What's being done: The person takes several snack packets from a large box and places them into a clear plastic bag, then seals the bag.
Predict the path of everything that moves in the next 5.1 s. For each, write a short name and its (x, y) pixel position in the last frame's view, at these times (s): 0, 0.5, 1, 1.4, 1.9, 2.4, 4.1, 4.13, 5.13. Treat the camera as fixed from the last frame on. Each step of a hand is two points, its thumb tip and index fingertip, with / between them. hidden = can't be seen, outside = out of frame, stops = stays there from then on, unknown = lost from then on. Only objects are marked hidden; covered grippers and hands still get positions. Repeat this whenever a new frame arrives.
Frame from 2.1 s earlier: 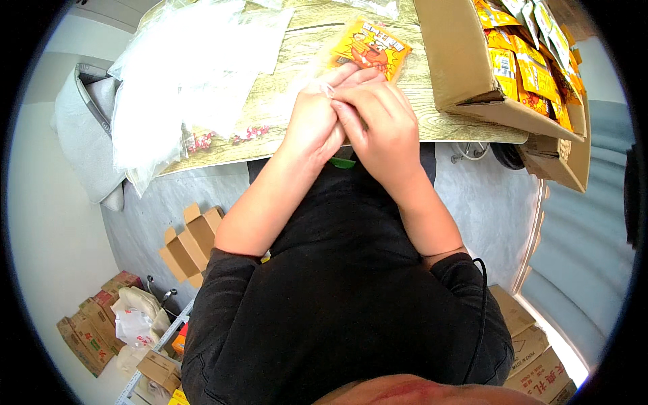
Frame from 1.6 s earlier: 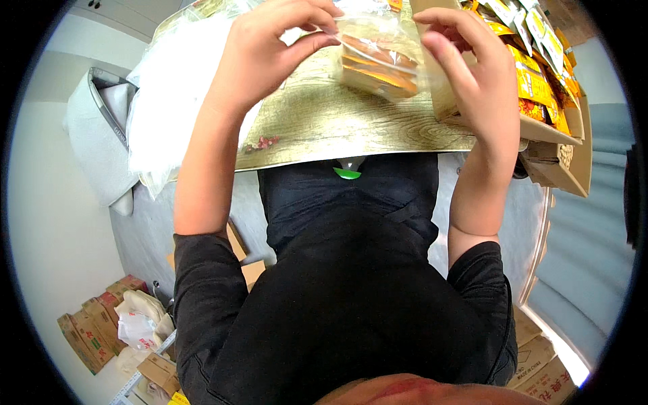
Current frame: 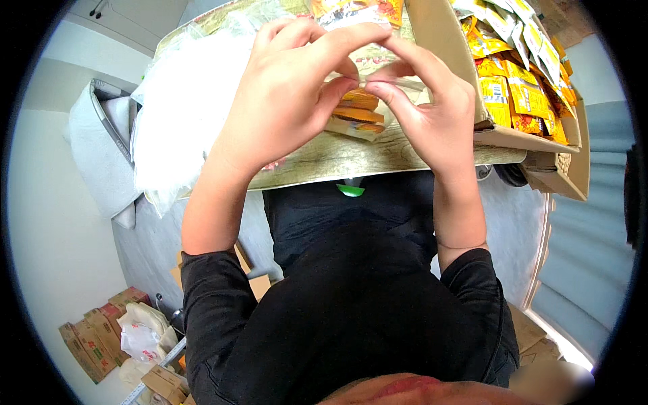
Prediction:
clear zip bag of orange snack packets: (356, 106) outside (388, 16) stops
clear zip bag: hidden hidden (263, 82) (272, 83) (285, 115) (329, 94) (366, 92) (368, 97) (367, 98)
orange snack packet: hidden hidden hidden hidden hidden hidden (412, 29) (399, 38) (334, 116)
left hand: (341, 79)/(380, 32) outside (309, 69)/(300, 53) (286, 95)/(283, 92) (205, 108)/(221, 96) (228, 101)/(237, 98) (391, 16)/(391, 10) (372, 32)/(374, 25) (316, 129)/(332, 123)
right hand: (375, 83)/(377, 39) (413, 64)/(425, 26) (351, 124)/(343, 108) (329, 108)/(334, 78) (335, 114)/(319, 90) (395, 98)/(396, 76) (366, 124)/(364, 119) (367, 123)/(366, 119) (334, 129)/(338, 125)

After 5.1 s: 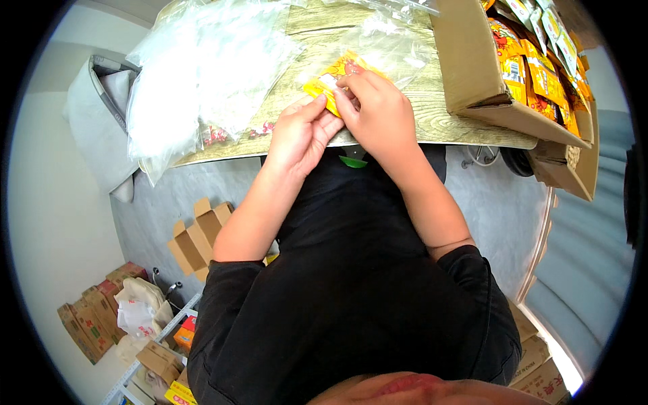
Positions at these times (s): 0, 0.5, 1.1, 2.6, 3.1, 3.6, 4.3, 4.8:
clear zip bag: (377, 63) (377, 58) (377, 29) (359, 56) (360, 62) (370, 63) (380, 30) (386, 64)
orange snack packet: (339, 81) (379, 54) (386, 24) (381, 43) (380, 47) hidden hidden hidden
orange snack packet: hidden hidden hidden (298, 77) (313, 99) (376, 61) (384, 29) (391, 59)
left hand: (319, 93)/(337, 88) (349, 70)/(366, 64) (492, 47)/(493, 38) (285, 98)/(284, 77) (301, 93)/(308, 85) (352, 84)/(362, 82) (520, 72)/(541, 78) (512, 12)/(506, 10)
right hand: (339, 93)/(343, 89) (348, 96)/(350, 85) (343, 101)/(347, 92) (350, 97)/(348, 87) (349, 97)/(352, 93) (347, 107)/(349, 100) (338, 112)/(340, 101) (344, 104)/(341, 95)

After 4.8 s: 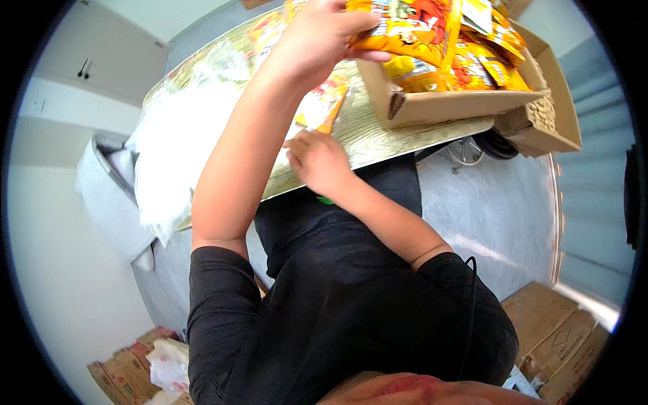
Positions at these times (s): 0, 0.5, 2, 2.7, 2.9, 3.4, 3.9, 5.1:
clear zip bag: (319, 109) (302, 115) (324, 116) (325, 125) (325, 127) (304, 115) (294, 118) (293, 119)
orange snack packet: (407, 25) (264, 172) (325, 108) (324, 123) (325, 126) (308, 105) (300, 106) hidden
orange snack packet: hidden hidden (411, 65) (426, 70) (434, 64) (246, 144) (285, 181) (313, 101)
left hand: (377, 16)/(381, 15) (244, 180)/(253, 169) (371, 19)/(370, 14) (396, 64)/(411, 57) (406, 65)/(427, 60) (229, 164)/(231, 142) (259, 186)/(266, 164) (294, 135)/(306, 115)
right hand: (294, 154)/(291, 147) (289, 144)/(295, 141) (293, 168)/(290, 161) (291, 167)/(285, 159) (292, 167)/(287, 159) (292, 157)/(296, 151) (286, 153)/(294, 151) (282, 158)/(284, 151)

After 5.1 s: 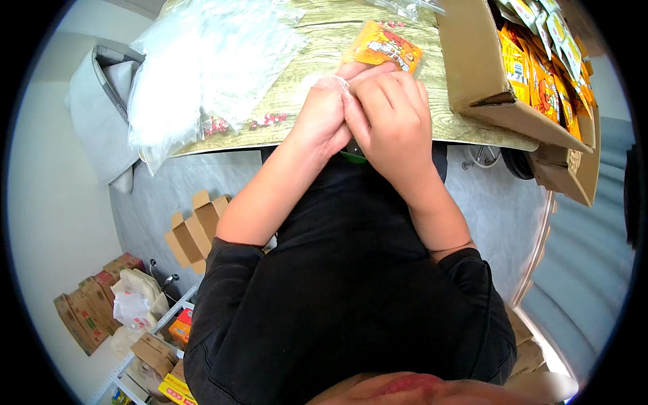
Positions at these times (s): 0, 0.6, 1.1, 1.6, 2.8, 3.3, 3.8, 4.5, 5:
clear zip bag: (375, 59) (396, 42) (376, 37) (319, 44) (370, 55) (399, 55) (392, 60) outside outside
orange snack packet: (385, 49) (357, 74) (348, 69) (342, 78) (346, 84) (351, 85) (361, 85) (328, 22) hidden
left hand: (364, 78)/(384, 60) (331, 7)/outside (285, 30)/(280, 27) (290, 37)/(283, 31) (303, 46)/(308, 38) (324, 38)/(330, 31) (342, 47)/(350, 41) outside outside
right hand: (348, 99)/(356, 92) (440, 32)/(442, 2) (435, 48)/(432, 19) (416, 46)/(402, 5) (390, 51)/(397, 38) (391, 49)/(397, 37) (392, 59)/(398, 45) outside (401, 31)/(406, 6)

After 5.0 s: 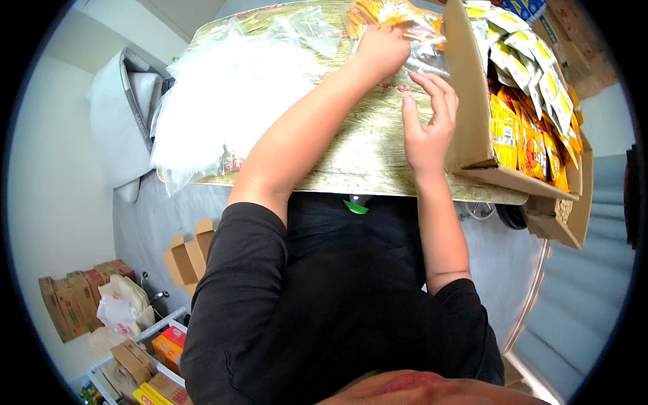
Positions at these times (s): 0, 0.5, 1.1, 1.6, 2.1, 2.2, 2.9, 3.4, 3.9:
clear zip bag: (385, 22) (394, 43) stops
clear zip bag: (309, 30) (314, 35) (322, 33) (338, 60) (353, 92) (350, 95) (353, 159) (356, 135) (348, 143)
left hand: (399, 47)/(397, 42) (313, 40)/(306, 28) (312, 39)/(297, 17) (322, 85)/(312, 58) (317, 133)/(308, 123) (311, 138)/(298, 129) (329, 105)/(327, 103) (294, 109)/(299, 116) (283, 111)/(291, 119)
right hand: (407, 100)/(413, 77) (380, 102)/(378, 87) (368, 100)/(372, 79) (375, 90)/(384, 70) (370, 133)/(384, 109) (379, 133)/(394, 108) (405, 146)/(397, 134) (410, 114)/(406, 112) (413, 111)/(405, 117)

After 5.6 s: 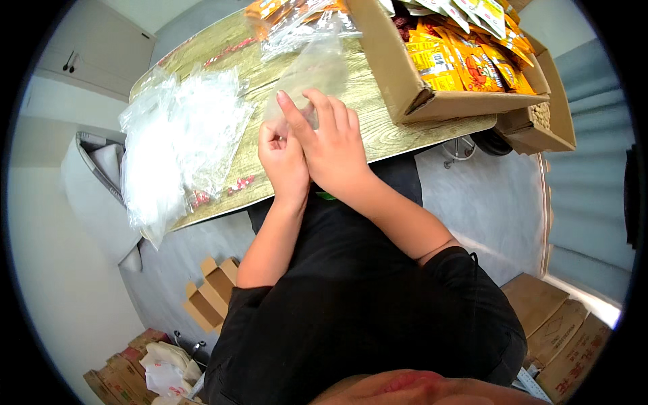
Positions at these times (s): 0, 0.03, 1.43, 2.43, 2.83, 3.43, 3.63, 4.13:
clear zip bag: (309, 79) (306, 78) (318, 96) (330, 93) (313, 92) (307, 98) stops
orange snack packet: hidden hidden hidden (374, 38) (257, 152) (238, 158) (236, 150) (265, 173)
left hand: (297, 119)/(292, 131) (296, 120)/(292, 130) (305, 146)/(299, 168) (334, 56)/(343, 40) (239, 155)/(223, 145) (255, 120)/(254, 89) (238, 132)/(234, 120) (243, 172)/(247, 156)
right hand: (299, 135)/(277, 98) (300, 135)/(279, 97) (338, 120)/(330, 106) (313, 133)/(301, 126) (313, 124)/(306, 116) (318, 121)/(311, 114) (317, 121)/(311, 114) (302, 127)/(302, 123)

